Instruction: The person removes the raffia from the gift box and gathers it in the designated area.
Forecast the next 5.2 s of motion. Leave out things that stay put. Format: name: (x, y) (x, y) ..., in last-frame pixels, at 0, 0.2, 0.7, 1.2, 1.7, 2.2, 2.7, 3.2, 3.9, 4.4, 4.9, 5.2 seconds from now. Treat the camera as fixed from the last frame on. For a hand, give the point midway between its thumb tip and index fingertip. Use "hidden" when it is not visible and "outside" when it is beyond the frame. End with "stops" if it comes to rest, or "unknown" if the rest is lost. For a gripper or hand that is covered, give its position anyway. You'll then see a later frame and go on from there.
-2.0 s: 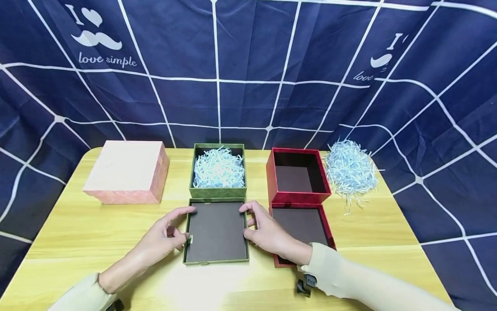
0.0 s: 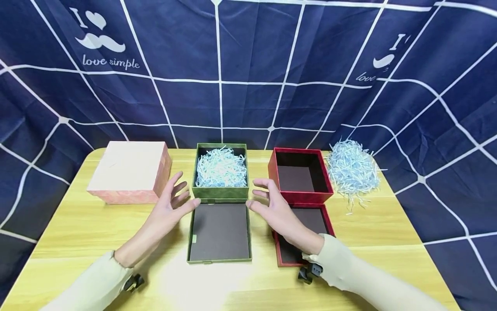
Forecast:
bunch of light blue raffia: (221, 169) (221, 169) (221, 169) (215, 167) (211, 168) (208, 167) (205, 168) (204, 168) (207, 169) (210, 166) (214, 162) (216, 159)
left hand: (194, 186) (197, 177) (207, 168) (209, 165) stops
right hand: (257, 193) (257, 183) (244, 164) (225, 158) (219, 163) (215, 166) (209, 171) (207, 175) (210, 169) (213, 162) (221, 150) (224, 145)

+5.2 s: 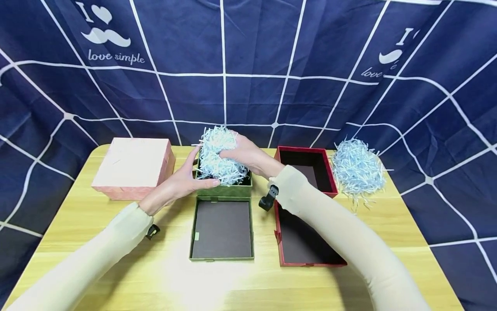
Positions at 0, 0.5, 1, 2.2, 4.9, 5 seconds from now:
bunch of light blue raffia: (220, 156) (223, 150) (239, 140) (304, 140) hidden (370, 197)
right hand: (228, 143) (231, 136) (250, 123) (314, 128) unknown

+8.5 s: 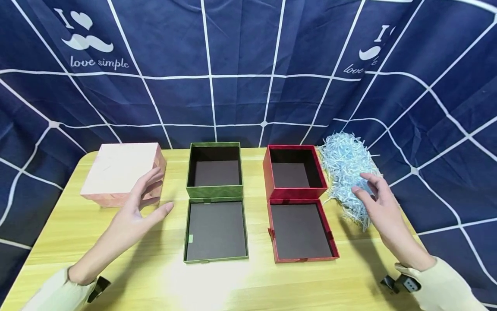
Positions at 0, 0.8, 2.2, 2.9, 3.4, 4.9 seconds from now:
left hand: (173, 187) (112, 187) (84, 162) (98, 162) stops
right hand: (366, 179) (314, 174) (224, 162) (169, 167) (155, 172) (153, 163)

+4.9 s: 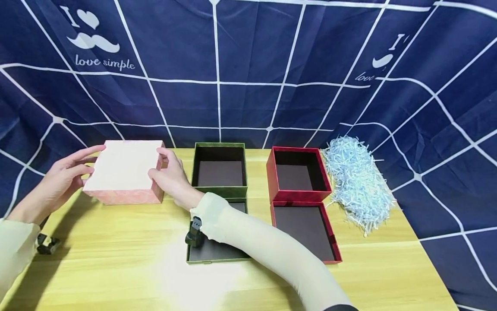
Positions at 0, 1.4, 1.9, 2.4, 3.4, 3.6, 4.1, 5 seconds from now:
pink box lid: (123, 167) (116, 158) (111, 157) (97, 158) (90, 178) (96, 180) (97, 192) (99, 229)
left hand: (105, 158) (85, 149) unknown
right hand: (158, 162) (157, 154) (153, 157) (146, 159) (147, 164) (147, 165) (141, 193) (142, 230)

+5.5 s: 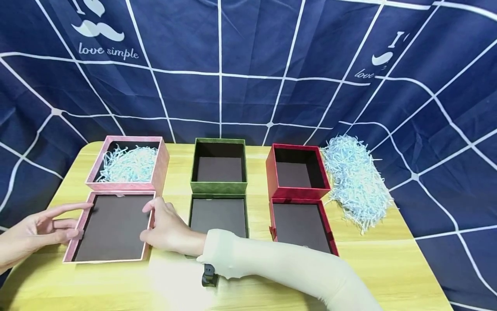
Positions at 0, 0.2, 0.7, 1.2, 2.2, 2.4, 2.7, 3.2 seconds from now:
left hand: (85, 220) (90, 222) (94, 223) (94, 224) (78, 187) (82, 181) (91, 167) (107, 156)
right hand: (150, 225) (152, 228) (152, 229) (151, 226) (150, 199) (150, 187) (146, 169) (138, 153)

